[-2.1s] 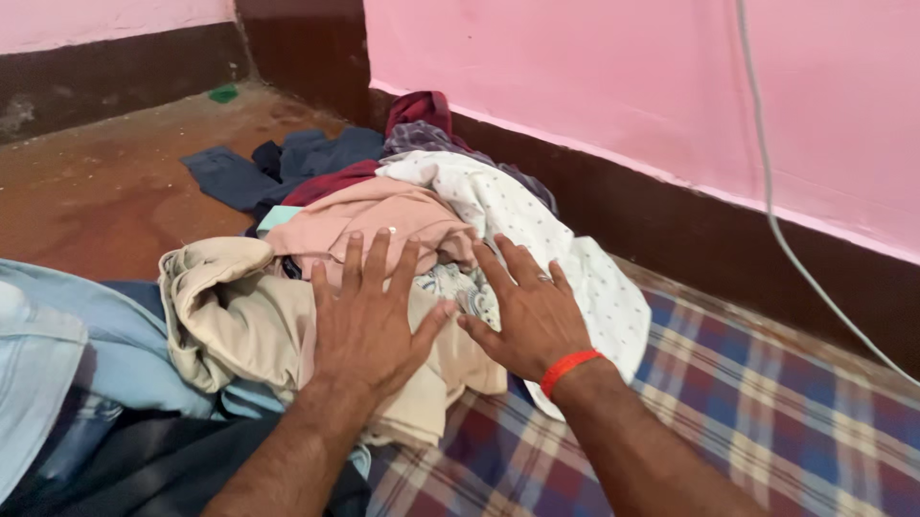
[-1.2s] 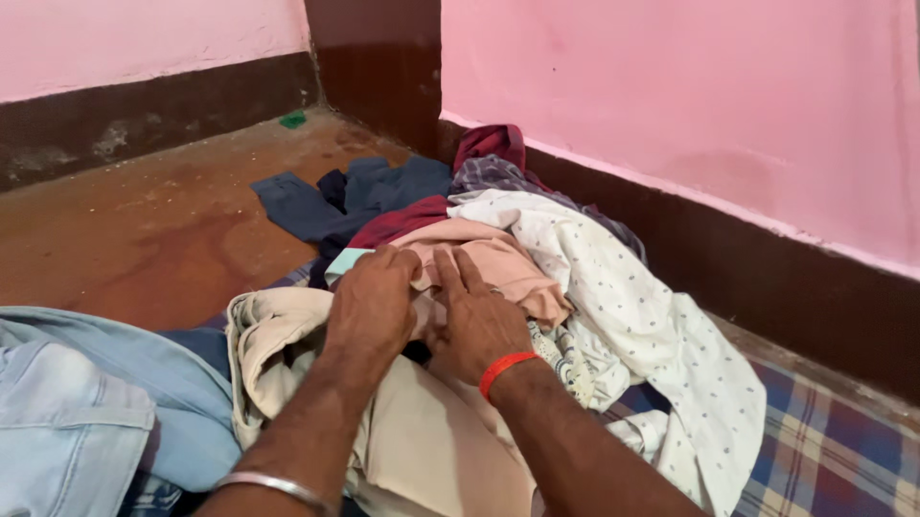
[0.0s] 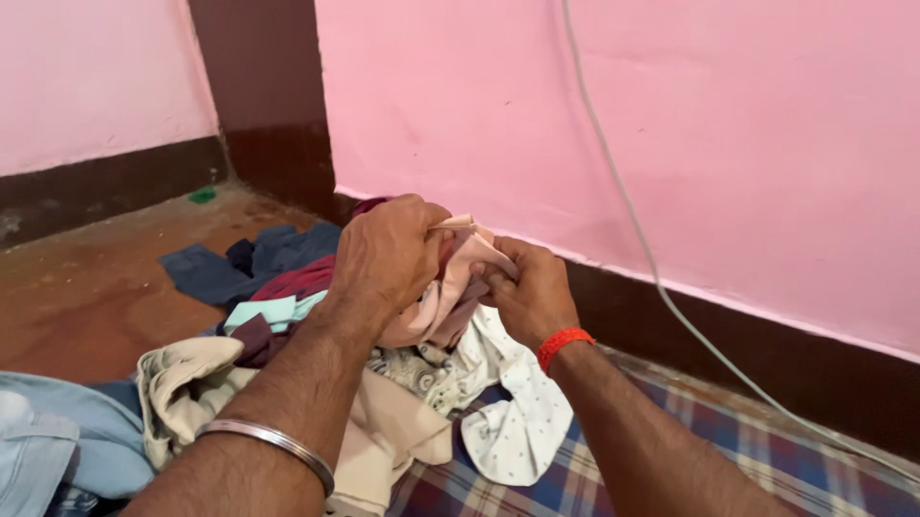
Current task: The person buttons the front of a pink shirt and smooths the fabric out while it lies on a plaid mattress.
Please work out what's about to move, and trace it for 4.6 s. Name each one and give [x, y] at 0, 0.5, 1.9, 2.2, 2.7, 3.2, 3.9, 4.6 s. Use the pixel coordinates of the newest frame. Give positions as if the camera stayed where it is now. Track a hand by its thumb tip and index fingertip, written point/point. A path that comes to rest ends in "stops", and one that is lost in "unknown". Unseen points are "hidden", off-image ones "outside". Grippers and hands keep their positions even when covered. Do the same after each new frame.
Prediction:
pink button-up shirt: [446, 284] [469, 297] [664, 259] [822, 262] outside outside outside outside
left hand: [445, 229]/[448, 222] [476, 103]/[482, 91] unknown
right hand: [478, 267]/[471, 257] [490, 173]/[478, 155] outside unknown

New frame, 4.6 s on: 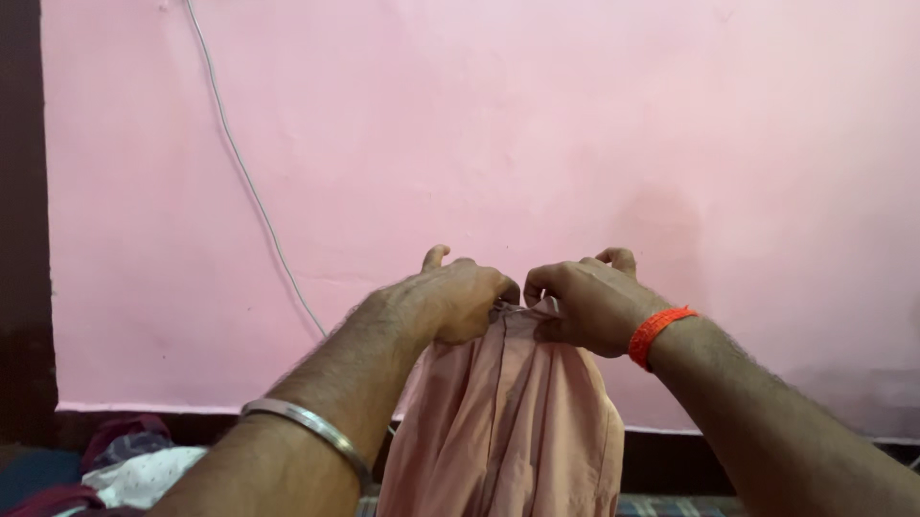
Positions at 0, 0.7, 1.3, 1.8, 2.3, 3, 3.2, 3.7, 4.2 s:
pink button-up shirt: [503, 416] outside outside outside outside outside outside outside outside
left hand: [461, 312]/[516, 302] [455, 509]/[464, 500] outside outside outside outside outside [454, 507]/outside outside
right hand: [537, 337]/[534, 312] outside/[495, 497] outside outside outside outside outside outside outside

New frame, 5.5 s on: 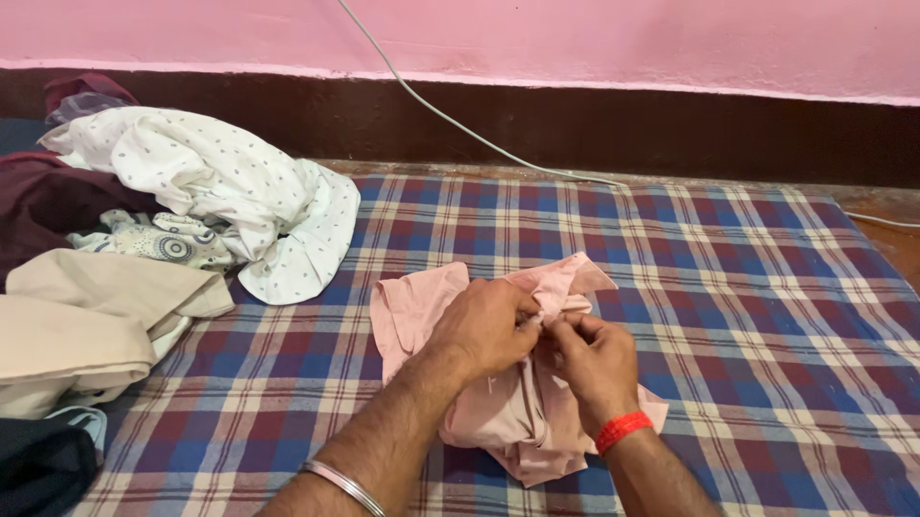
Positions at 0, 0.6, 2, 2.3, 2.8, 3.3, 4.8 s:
left hand: [536, 328]/[538, 312] [534, 321]/[524, 328] [547, 334]/[539, 314] [540, 329]/[535, 314] [527, 328]/[526, 322] [540, 327]/[534, 326] [532, 331]/[540, 326]
right hand: [550, 319]/[542, 326] [542, 322]/[534, 323] [553, 317]/[557, 320] [560, 323]/[564, 324] [586, 312]/[581, 307] [577, 302]/[587, 305] [576, 314]/[587, 306]

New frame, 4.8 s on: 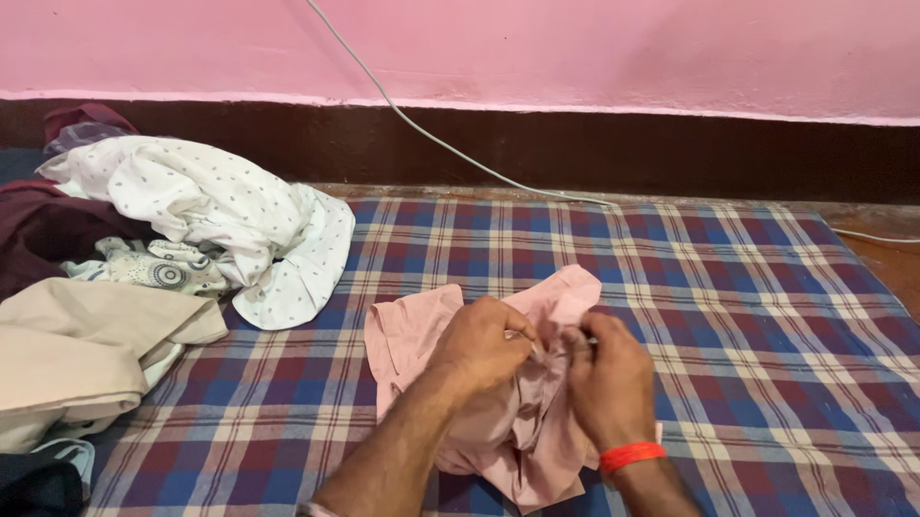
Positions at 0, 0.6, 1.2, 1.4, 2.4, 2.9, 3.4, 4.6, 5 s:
left hand: [525, 345]/[533, 339] [514, 381]/[520, 380] [532, 332]/[530, 335] [530, 340]/[542, 342] [540, 317]/[521, 336] [528, 325]/[524, 341] [527, 344]/[539, 337] [518, 338]/[525, 331] [542, 324]/[534, 324]
right hand: [569, 326]/[580, 319] [575, 316]/[589, 321] [553, 331]/[557, 331] [553, 333]/[548, 334] [554, 356]/[566, 353] [543, 334]/[554, 333] [556, 336]/[543, 332] [593, 372]/[595, 358] [535, 323]/[568, 319]

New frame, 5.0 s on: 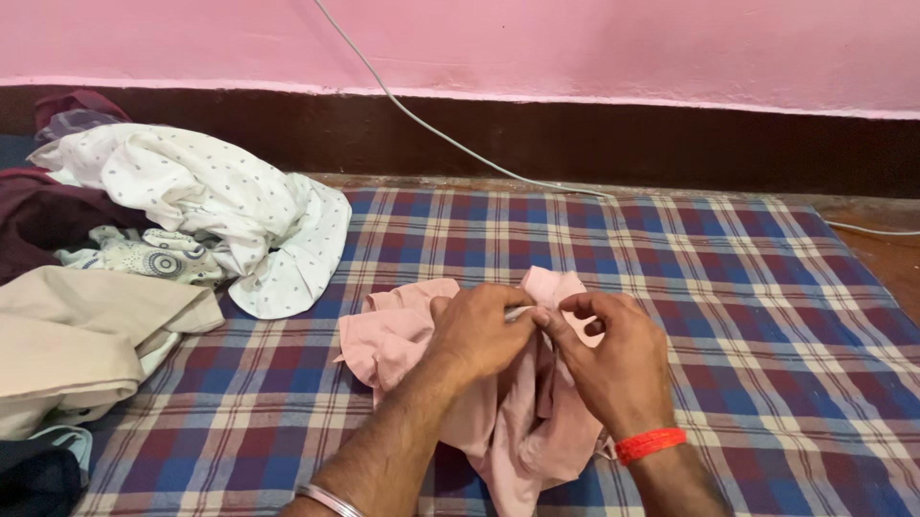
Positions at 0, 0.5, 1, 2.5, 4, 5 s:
pink button-up shirt: [506, 391] [507, 393] [509, 398] [524, 403] [512, 390] [514, 385]
left hand: [542, 315]/[534, 315] [538, 334]/[536, 331] [538, 337]/[542, 333] [488, 397]/[465, 397] [437, 340]/[445, 323] [453, 343]/[439, 291]
right hand: [535, 313]/[567, 310] [545, 332]/[545, 329] [557, 334]/[544, 338] [654, 404]/[673, 376] [586, 338]/[584, 333] [555, 356]/[556, 331]

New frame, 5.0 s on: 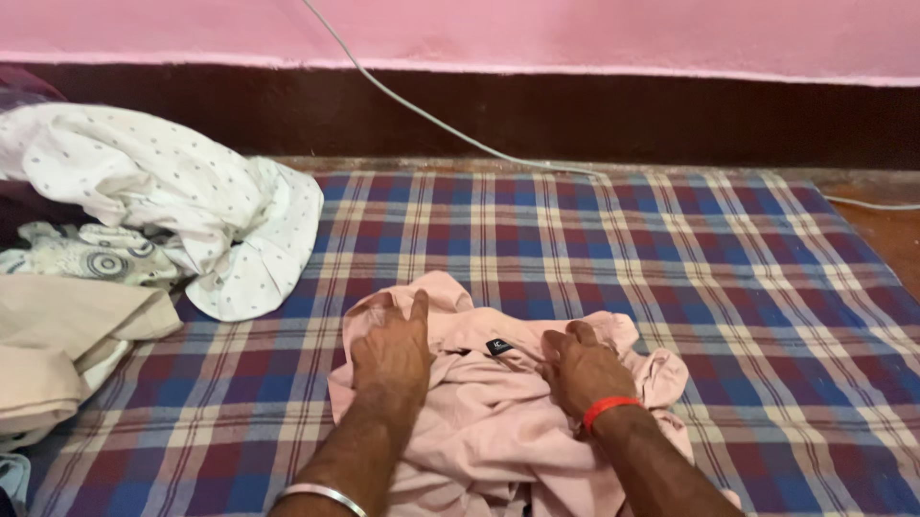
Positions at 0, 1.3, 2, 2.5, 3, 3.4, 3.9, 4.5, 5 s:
pink button-up shirt: [500, 402] [500, 401] [502, 401] [498, 403] [500, 415] [502, 397] [501, 309] outside outside
left hand: [432, 354]/[416, 295] [445, 341]/[453, 299] [488, 355]/[462, 312] [427, 350]/[411, 333] [448, 369]/[445, 334] [430, 338]/[447, 277] [377, 197]/[414, 121] unknown
right hand: [547, 366]/[548, 337] [560, 353]/[563, 295] [519, 359]/[552, 294] [548, 349]/[555, 319] [546, 374]/[540, 350] [576, 336]/[562, 294] [654, 210]/[619, 114] unknown

